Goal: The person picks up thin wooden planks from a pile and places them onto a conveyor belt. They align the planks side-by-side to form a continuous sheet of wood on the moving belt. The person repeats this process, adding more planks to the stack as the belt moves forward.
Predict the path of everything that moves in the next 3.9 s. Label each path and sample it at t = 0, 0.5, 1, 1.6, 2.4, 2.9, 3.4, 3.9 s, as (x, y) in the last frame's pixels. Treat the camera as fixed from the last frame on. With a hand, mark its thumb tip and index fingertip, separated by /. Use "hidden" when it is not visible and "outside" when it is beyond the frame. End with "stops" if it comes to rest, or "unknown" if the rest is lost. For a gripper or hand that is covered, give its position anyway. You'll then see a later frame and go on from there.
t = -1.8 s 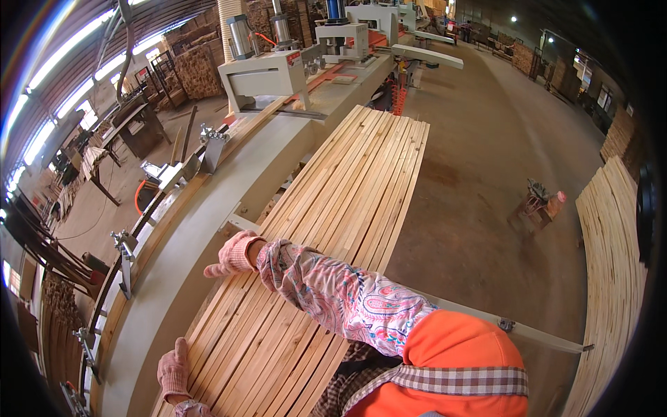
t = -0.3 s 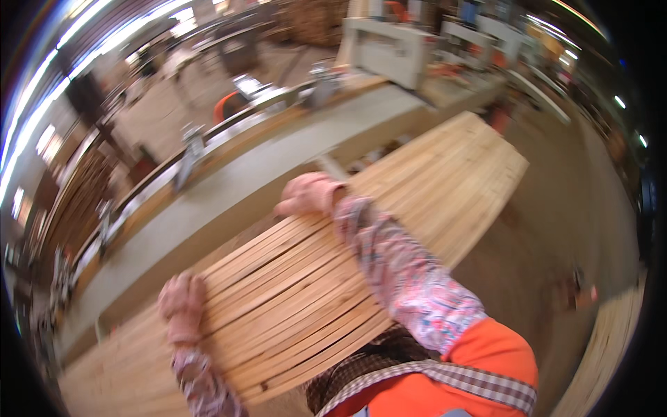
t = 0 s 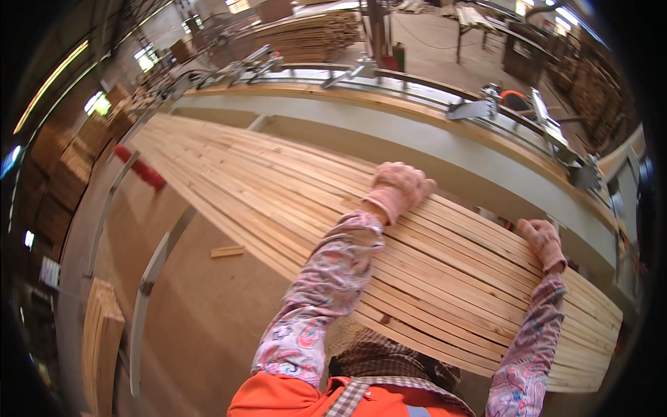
long thin wooden plank: (443, 202) (446, 176) (456, 194) (486, 171) (520, 142) stops
left hand: (420, 186)/(409, 187) (431, 183)/(419, 165) (405, 178)/(404, 154) (402, 175)/(395, 151) (403, 175)/(394, 167) (404, 176)/(393, 171) (402, 180)/(395, 179) (399, 181)/(395, 181)
right hand: (518, 220)/(521, 228) (508, 192)/(511, 187) (496, 200)/(499, 203) (501, 206)/(507, 221) (512, 213)/(516, 224) (509, 213)/(515, 225) (512, 205)/(515, 218) (512, 204)/(514, 219)

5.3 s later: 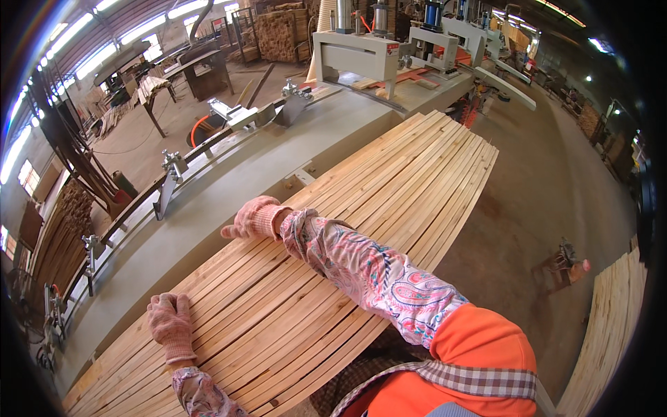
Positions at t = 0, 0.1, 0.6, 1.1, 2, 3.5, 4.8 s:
long thin wooden plank: (217, 256) (217, 256) (235, 247) (230, 255) (212, 169) (212, 169) hidden
long thin wooden plank: hidden hidden hidden hidden (252, 239) (252, 239) (176, 278)
left hand: (181, 296)/(176, 302) (181, 295)/(175, 302) (179, 296)/(174, 303) (184, 297)/(179, 303) (184, 298)/(182, 298) (200, 284)/(190, 281) (166, 329)/(152, 314)
right hand: (226, 228)/(244, 223) (230, 229)/(248, 221) (247, 235)/(261, 228) (245, 226)/(274, 222) (267, 222)/(270, 222) (292, 192)/(293, 192) (197, 260)/(194, 245)

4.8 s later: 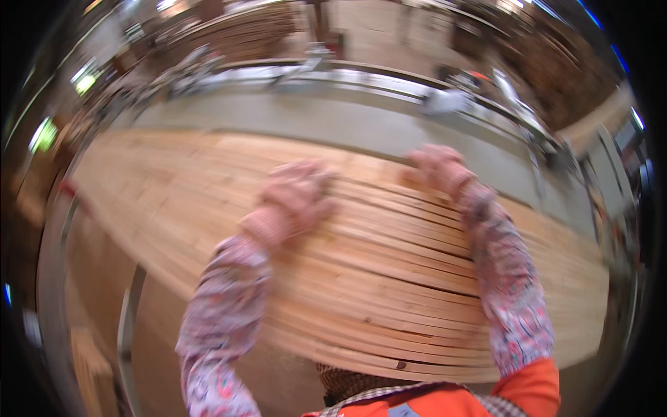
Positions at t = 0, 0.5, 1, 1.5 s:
long thin wooden plank: (365, 165) (429, 194) (419, 186) (387, 91)
left hand: (330, 201)/(327, 175) (278, 199)/(270, 172) (179, 244)/(173, 221) (171, 270)/(168, 247)
right hand: (404, 173)/(410, 159) (385, 193)/(385, 188) (392, 185)/(396, 180) (342, 163)/(366, 167)

